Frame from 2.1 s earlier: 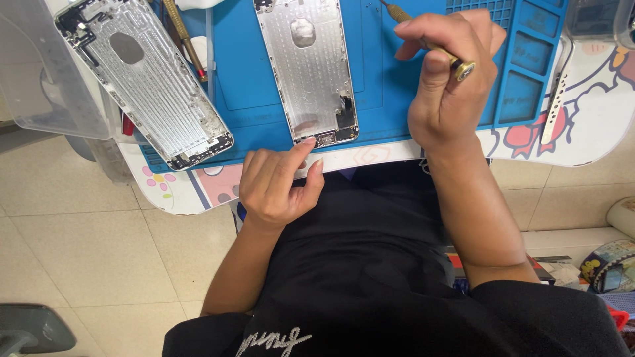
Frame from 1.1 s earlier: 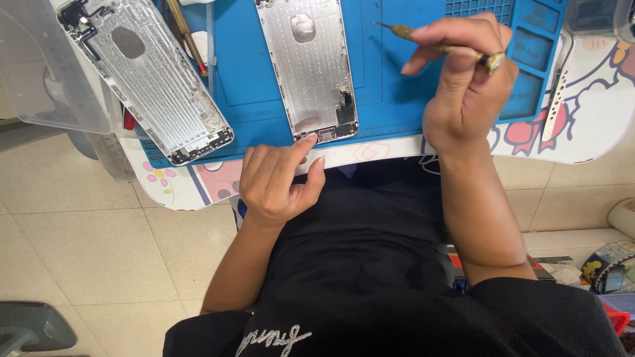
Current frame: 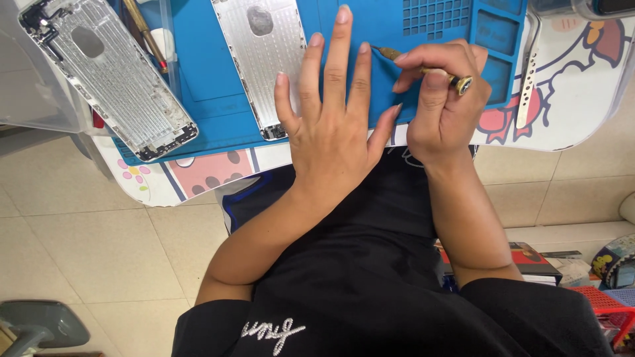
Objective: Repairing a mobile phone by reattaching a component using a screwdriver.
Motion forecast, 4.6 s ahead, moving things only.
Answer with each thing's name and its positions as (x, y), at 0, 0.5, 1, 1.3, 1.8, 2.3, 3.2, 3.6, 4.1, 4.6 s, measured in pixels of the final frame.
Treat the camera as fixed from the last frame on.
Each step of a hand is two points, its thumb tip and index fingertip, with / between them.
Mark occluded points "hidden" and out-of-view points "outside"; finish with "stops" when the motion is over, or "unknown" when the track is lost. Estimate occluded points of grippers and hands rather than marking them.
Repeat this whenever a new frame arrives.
gold precision screwdriver: (419, 66) (424, 64) (429, 63) (421, 67) (428, 62) (427, 77) (353, 104) (350, 108) stops
left hand: (397, 108)/(364, 51) (401, 104)/(364, 46) (388, 104)/(352, 50) (389, 102)/(360, 44) (382, 106)/(356, 48) (333, 139)/(303, 108) (310, 136)/(286, 122) (307, 133)/(288, 126) (304, 134)/(286, 131) (303, 135)/(285, 133)
right hand: (433, 70)/(404, 64) (438, 61)/(408, 58) (450, 63)/(415, 55) (439, 66)/(407, 59) (451, 62)/(416, 55) (470, 87)/(435, 62) (360, 103)/(356, 93) (353, 108)/(350, 96) stops

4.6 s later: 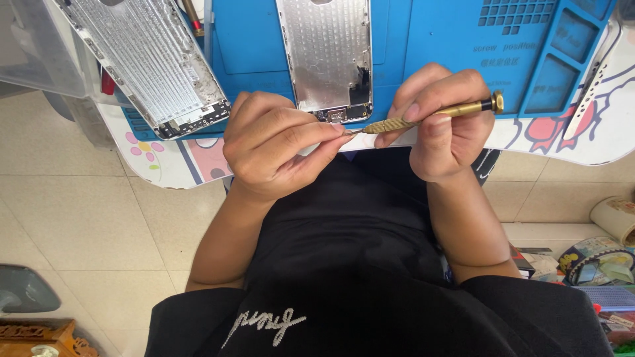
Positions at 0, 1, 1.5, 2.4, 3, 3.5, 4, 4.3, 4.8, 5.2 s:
gold precision screwdriver: (424, 117) (424, 116) (424, 115) (418, 109) (388, 116) (387, 115) (387, 114) (385, 114) (384, 116) (379, 123)
left hand: (350, 133)/(336, 130) (350, 132)/(338, 129) (352, 134)/(338, 128) (351, 152)/(329, 123) (327, 127)/(317, 114) (329, 127)/(320, 114) (328, 126)/(318, 113) (328, 126)/(317, 115) (327, 129)/(316, 117) (324, 130)/(314, 121)
right hand: (434, 116)/(416, 101) (434, 115)/(418, 102) (433, 114)/(417, 103) (428, 117)/(418, 95) (386, 130)/(383, 104) (385, 129)/(381, 105) (386, 126)/(382, 100) (384, 125)/(384, 99) (383, 125)/(380, 101) (373, 130)/(375, 108)

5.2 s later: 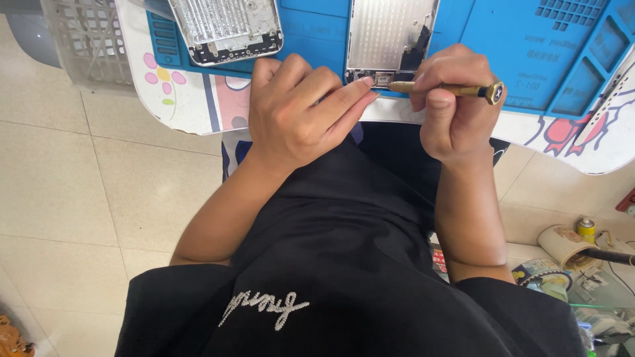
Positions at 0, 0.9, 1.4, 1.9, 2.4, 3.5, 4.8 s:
gold precision screwdriver: (438, 89) (403, 112) (403, 107) (409, 107) (414, 103) (501, 55) (551, 54)
right hand: (435, 94)/(431, 76) (377, 112)/(408, 107) (368, 113)/(391, 87) (383, 116)/(417, 99) (381, 106)/(414, 94) (484, 54)/(498, 46) (555, 62)/(538, 48)

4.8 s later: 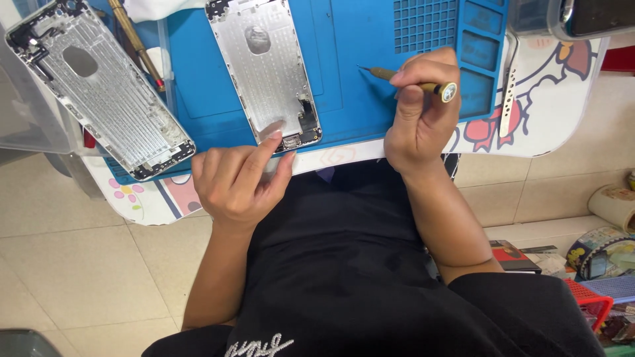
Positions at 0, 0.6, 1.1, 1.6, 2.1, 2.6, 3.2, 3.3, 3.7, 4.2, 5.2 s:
gold precision screwdriver: (409, 80) (403, 79) (364, 124) (335, 133) (332, 132) (331, 132) (330, 131) (330, 130) (329, 131) (328, 130) (319, 132)
left hand: (290, 149)/(276, 135) (290, 150)/(274, 135) (291, 153)/(272, 144) (290, 159)/(275, 156) (293, 158)/(280, 159) (293, 159)/(281, 162) (292, 160)/(281, 161) (292, 160)/(281, 161) (295, 161)/(283, 161) (295, 161)/(278, 158) (283, 162)/(265, 146)
right hand: (410, 87)/(401, 76) (408, 85)/(399, 75) (372, 127)/(366, 112) (342, 135)/(335, 121) (336, 136)/(330, 124) (333, 137)/(329, 124) (333, 135)/(328, 123) (333, 135)/(328, 123) (333, 133)/(326, 123) (333, 133)/(327, 120) (324, 138)/(323, 121)

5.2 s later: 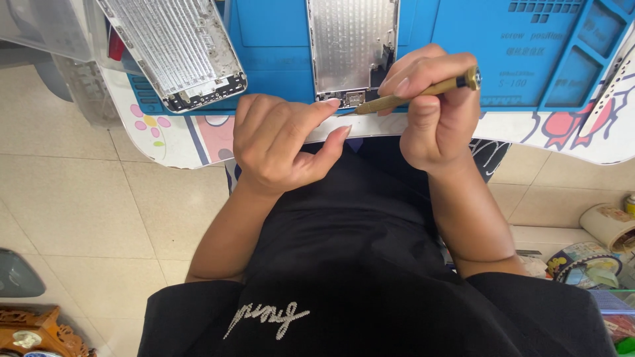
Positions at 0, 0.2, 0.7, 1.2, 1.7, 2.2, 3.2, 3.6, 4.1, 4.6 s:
gold precision screwdriver: (411, 95) (449, 88) (422, 92) (418, 95) (411, 98) (403, 116) (401, 126) (401, 129) (400, 133) (397, 136)
left hand: (345, 126)/(329, 103) (352, 121)/(336, 107) (356, 117)/(352, 100) (355, 119)/(351, 102) stops
right hand: (423, 104)/(414, 82) (463, 98)/(447, 76) (429, 99)/(416, 79) (421, 101)/(412, 81) (414, 106)/(408, 86) (393, 118)/(396, 105) (386, 125)/(413, 124) (382, 135)/(410, 116) (379, 137)/(408, 138) (377, 135)/(394, 131)

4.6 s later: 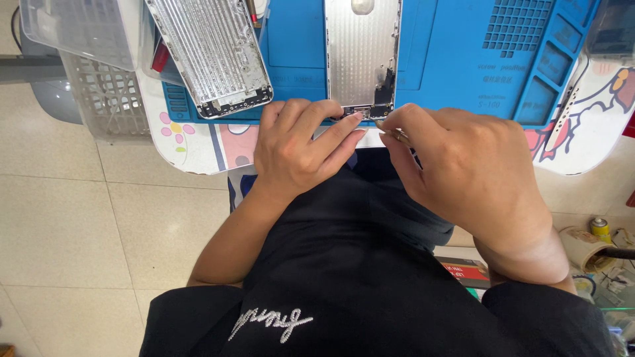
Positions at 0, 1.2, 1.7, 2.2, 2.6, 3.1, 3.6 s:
gold precision screwdriver: (402, 136) (462, 28) (456, 41) (455, 43) (455, 52) (434, 123) (427, 120)
right hand: (385, 136)/(399, 132) (451, 62)/(460, 35) (455, 86)/(450, 43) (452, 81)/(450, 47) (466, 96)/(450, 59) (515, 119)/(443, 119) (500, 111)/(428, 121)

